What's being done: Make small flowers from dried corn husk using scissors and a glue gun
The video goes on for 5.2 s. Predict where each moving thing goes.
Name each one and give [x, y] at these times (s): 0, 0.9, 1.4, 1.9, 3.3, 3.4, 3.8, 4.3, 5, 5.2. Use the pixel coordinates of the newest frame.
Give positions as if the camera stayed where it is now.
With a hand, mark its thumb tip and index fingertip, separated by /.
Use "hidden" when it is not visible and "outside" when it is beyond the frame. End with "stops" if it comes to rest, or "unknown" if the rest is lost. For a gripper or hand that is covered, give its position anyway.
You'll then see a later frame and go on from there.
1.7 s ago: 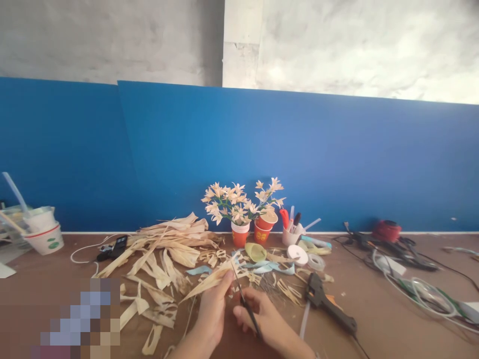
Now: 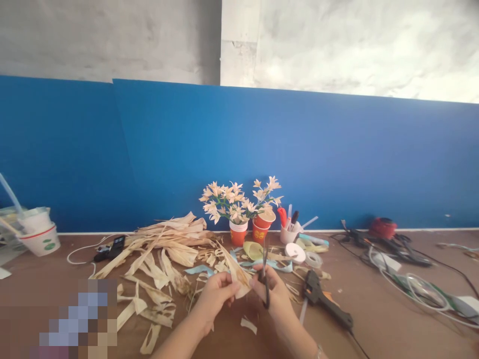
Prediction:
black-handled scissors: [266, 275] [267, 275] [253, 294] [249, 303] [248, 307] [248, 308] [251, 312] stops
wide dried corn husk piece: [235, 271] [235, 273] [218, 262] [214, 262] [214, 265] [214, 266] [216, 267] [216, 269] stops
left hand: [244, 284]/[239, 289] [245, 283]/[242, 284] [221, 256]/[220, 275] [219, 256]/[215, 274] [224, 261]/[226, 272] [225, 262]/[225, 276] [227, 267]/[226, 281] stops
right hand: [248, 280]/[253, 271] [250, 278]/[255, 271] [238, 295]/[241, 295] [235, 311]/[238, 314] [240, 320]/[245, 328] [242, 322]/[245, 329] [246, 326]/[245, 332] stops

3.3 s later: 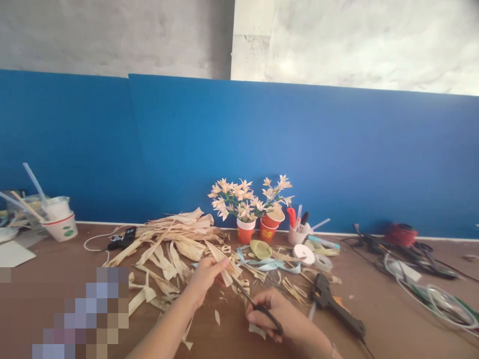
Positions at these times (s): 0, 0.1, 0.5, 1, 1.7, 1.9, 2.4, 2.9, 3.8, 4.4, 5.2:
black-handled scissors: [254, 305] [254, 306] [257, 310] [256, 311] [255, 314] [256, 313] [257, 309] [256, 306] [259, 305] [261, 304] [263, 309]
right hand: [246, 318]/[250, 326] [248, 320]/[251, 326] [251, 324]/[250, 329] [251, 325]/[250, 328] [252, 329]/[250, 332] [253, 327]/[251, 332] [253, 321]/[251, 328] [249, 317]/[250, 321] unknown

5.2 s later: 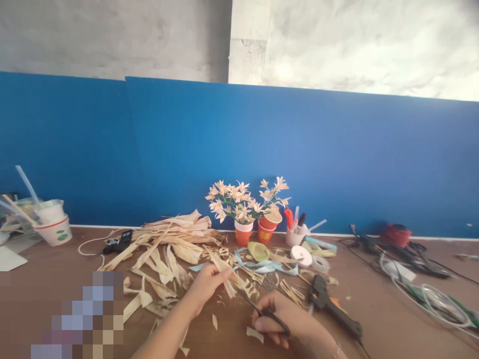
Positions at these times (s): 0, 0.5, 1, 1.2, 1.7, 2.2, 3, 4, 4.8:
black-handled scissors: [261, 312] [259, 313] [269, 305] [269, 292] [259, 289] [258, 293] hidden hidden hidden
wide dried corn husk piece: [222, 267] [223, 269] [215, 259] [213, 256] hidden hidden hidden hidden hidden
small corn husk petal: hidden hidden [207, 327] [207, 327] [207, 327] [218, 309] [232, 284] stops
left hand: [233, 268]/[233, 279] [236, 272]/[237, 283] [224, 259]/[223, 255] [222, 260]/[218, 250] [217, 274]/[226, 270] [226, 289]/[233, 289] [223, 289]/[231, 287] [227, 283]/[231, 291] [221, 278]/[225, 285]
right hand: [256, 327]/[254, 330] [257, 329]/[253, 334] [257, 309]/[260, 299] [262, 295]/[264, 293] [259, 303]/[263, 292] [265, 298]/[261, 291] [242, 290]/[235, 292] [242, 287]/[239, 291] [242, 284]/[238, 289]

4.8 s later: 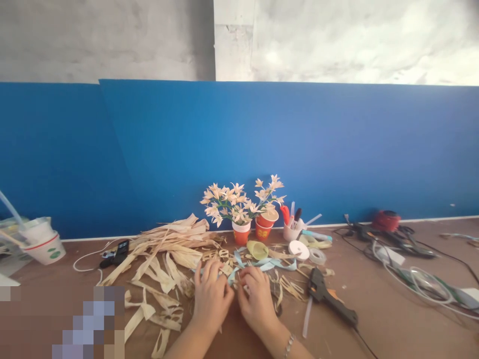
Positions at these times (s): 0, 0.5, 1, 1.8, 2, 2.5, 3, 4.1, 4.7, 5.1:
right hand: [244, 284]/[240, 290] [242, 287]/[238, 287] [243, 286]/[237, 287] [245, 282]/[239, 277] [241, 286]/[237, 289] [243, 285]/[238, 285] [246, 288]/[237, 288] [244, 285]/[237, 285] [245, 284]/[242, 287] [241, 284]/[236, 286]

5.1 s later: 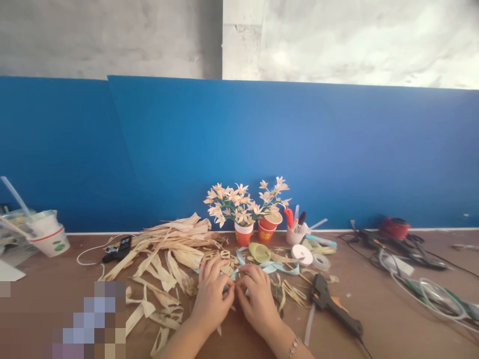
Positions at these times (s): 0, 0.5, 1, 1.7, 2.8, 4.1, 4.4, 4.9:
small corn husk petal: [219, 330] [219, 330] [225, 310] [233, 286] [235, 286] hidden hidden hidden
left hand: [228, 286]/[232, 290] [219, 277]/[223, 278] [210, 272]/[219, 271] [227, 284]/[232, 289] [228, 287]/[233, 293] [210, 259]/[213, 268] [223, 268]/[230, 279] [223, 277]/[227, 274]
right hand: [242, 286]/[237, 288] [244, 293]/[241, 297] [224, 325]/[218, 327] [241, 288]/[235, 287] [241, 287]/[238, 292] [223, 291]/[218, 296] [231, 289]/[226, 294] [239, 281]/[234, 283]

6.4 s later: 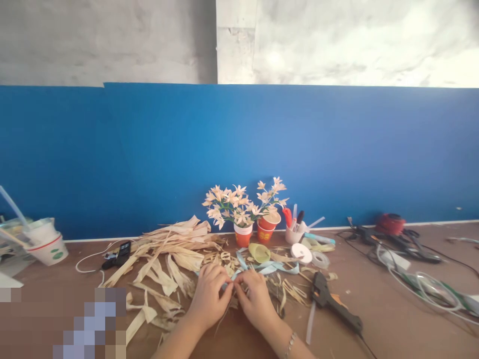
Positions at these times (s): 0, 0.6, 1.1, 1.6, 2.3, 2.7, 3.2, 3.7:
thin corn husk strip: [225, 314] [226, 316] [225, 315] [228, 304] [232, 291] [234, 276] [235, 311] [234, 317]
left hand: [230, 283]/[232, 288] [228, 285]/[231, 293] [227, 279]/[229, 287] [223, 280]/[225, 287] [220, 297]/[223, 305] [227, 285]/[230, 294] [232, 277]/[232, 278] [236, 278]/[232, 287]
right hand: [238, 284]/[236, 290] [239, 288]/[238, 294] [240, 282]/[237, 280] [240, 282]/[238, 288] [244, 278]/[242, 288] [245, 269]/[247, 261] [234, 279]/[232, 288] [231, 284]/[236, 294]

